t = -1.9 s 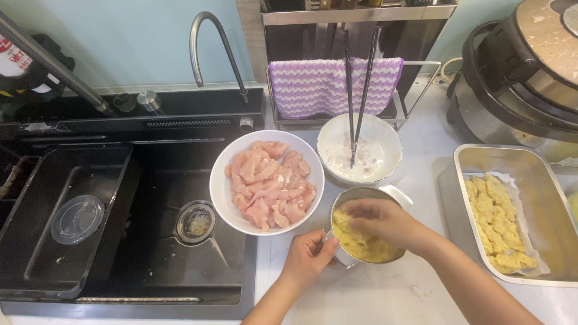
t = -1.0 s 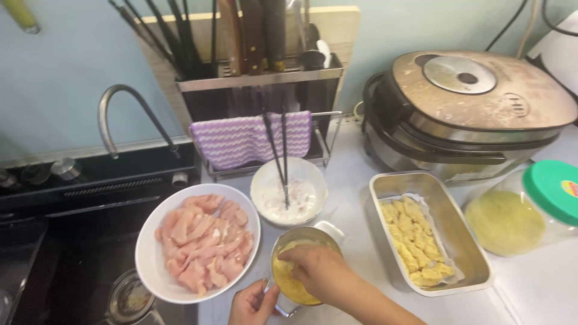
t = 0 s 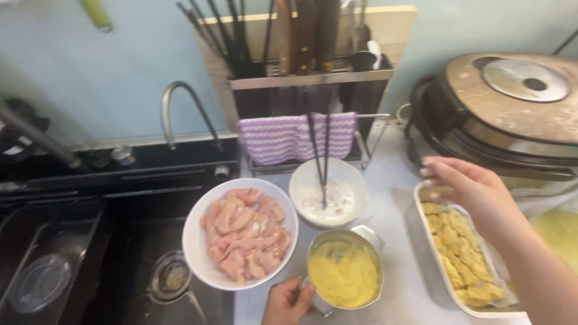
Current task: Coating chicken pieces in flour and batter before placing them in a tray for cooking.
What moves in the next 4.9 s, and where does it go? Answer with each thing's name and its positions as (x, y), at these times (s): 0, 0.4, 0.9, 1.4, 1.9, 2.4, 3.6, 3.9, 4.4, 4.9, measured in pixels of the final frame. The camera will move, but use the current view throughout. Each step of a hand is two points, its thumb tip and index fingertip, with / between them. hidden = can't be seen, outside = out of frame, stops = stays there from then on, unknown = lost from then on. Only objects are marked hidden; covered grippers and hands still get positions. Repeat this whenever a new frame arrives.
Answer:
pair of black chopsticks: (320, 153) (315, 153) (360, 174) (366, 195) (373, 196) (358, 221) (376, 180) (391, 175) (407, 183) (428, 182)
chicken strip: hidden hidden hidden hidden hidden hidden (307, 192) (310, 172) (321, 175) (342, 175)
right hand: (438, 168)/(423, 165) (306, 159)/(316, 168) (341, 174)/(338, 182) (345, 205)/(341, 199) (359, 194)/(350, 201) (333, 231)/(332, 220) (377, 159)/(362, 177) (389, 155)/(371, 173) (410, 162)/(388, 181) (424, 158)/(404, 180)

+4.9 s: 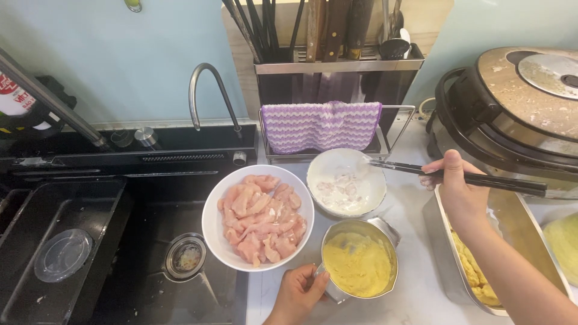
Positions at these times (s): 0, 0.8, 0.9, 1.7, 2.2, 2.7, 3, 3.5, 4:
pair of black chopsticks: (454, 177) (431, 232) (434, 202) (342, 140) stops
chicken strip: (363, 166) (342, 257) (343, 252) (343, 252) (343, 252) (339, 252) hidden hidden hidden
right hand: (454, 152)/(430, 173) (399, 236)/(395, 239) (407, 196)/(399, 205) (343, 170)/(352, 159) (348, 276)/(342, 277) (347, 267)/(335, 247) (348, 269)/(336, 251) (347, 267)/(334, 244) (345, 266)/(333, 250)

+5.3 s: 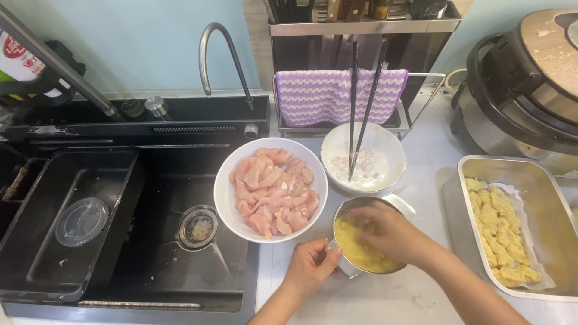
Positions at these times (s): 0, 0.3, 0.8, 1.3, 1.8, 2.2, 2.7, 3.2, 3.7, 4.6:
pair of black chopsticks: (360, 110) (360, 110) (360, 110) (360, 110) (360, 110) (357, 115) (408, 146) (418, 151) (418, 151) (430, 146)
chicken strip: (359, 226) (352, 227) (356, 226) (512, 178) (485, 175) hidden hidden hidden hidden hidden
left hand: (339, 254)/(335, 264) (339, 254)/(335, 264) (334, 253)/(335, 256) (331, 250)/(332, 255) (338, 252)/(341, 253) (337, 252)/(340, 255) stops
right hand: (364, 238)/(350, 218) (362, 237)/(348, 224) (364, 238)/(352, 224) (513, 172)/(493, 169) (449, 132)/(440, 131) (352, 121)/(359, 128) (381, 142)/(381, 152) (387, 157)/(384, 155) (383, 154)/(383, 157) (409, 140)/(400, 142)

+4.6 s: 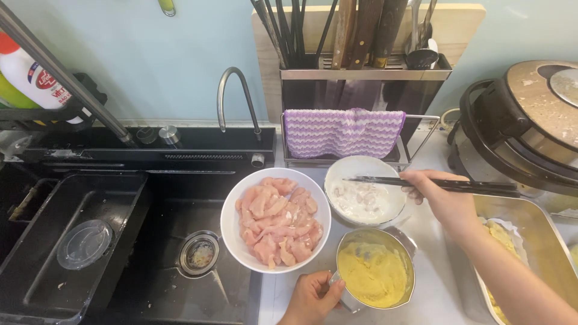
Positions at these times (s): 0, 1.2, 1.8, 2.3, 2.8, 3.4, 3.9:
pair of black chopsticks: (430, 184) (417, 196) (423, 216) (426, 188) (455, 182) (446, 176) (496, 187)
chicken strip: hidden hidden hidden (339, 186) (363, 182) (353, 179) (385, 173)
right hand: (410, 178)/(401, 179) (407, 176)/(391, 191) (389, 218)/(385, 210) (427, 166)/(405, 182) (427, 173)/(419, 179) (445, 151)/(424, 173) (508, 160)/(473, 183)

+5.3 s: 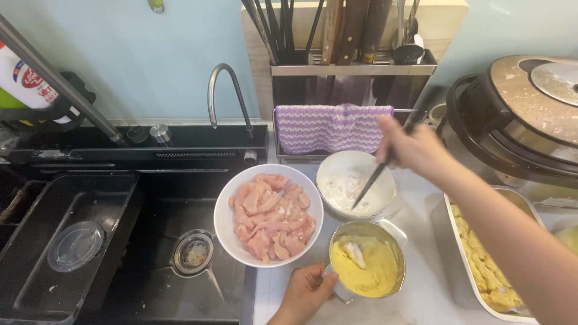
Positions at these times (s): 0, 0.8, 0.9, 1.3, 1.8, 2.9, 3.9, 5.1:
pair of black chopsticks: (394, 152) (353, 145) stops
right hand: (383, 118)/(381, 162) (352, 267)/(354, 272) (352, 273)/(348, 273) (351, 256)/(354, 234) (355, 270)/(345, 253) (354, 270)/(340, 245) (353, 265)/(344, 244) (363, 243)/(346, 235)

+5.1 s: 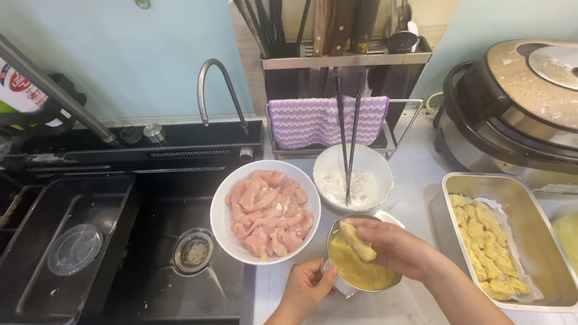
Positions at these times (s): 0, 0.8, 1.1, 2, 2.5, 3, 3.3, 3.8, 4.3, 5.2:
pair of black chopsticks: (349, 137) (349, 137) (349, 137) (391, 143) (406, 151) (414, 168) (446, 162) (468, 165) (500, 164) (439, 222)
chicken strip: (358, 242) (494, 215) (491, 203) hidden hidden hidden hidden hidden hidden hidden
chicken strip: hidden hidden hidden hidden (333, 178) (335, 179) (348, 165) (361, 174) (378, 164) (355, 251)
right hand: (360, 235)/(344, 228) (492, 209)/(482, 203) (485, 219)/(478, 213) (375, 118)/(379, 148) (386, 141)/(381, 157) (406, 152)/(396, 170) (464, 137)/(439, 156) (478, 139)/(454, 163) (494, 137)/(468, 158) (415, 219)/(409, 229)

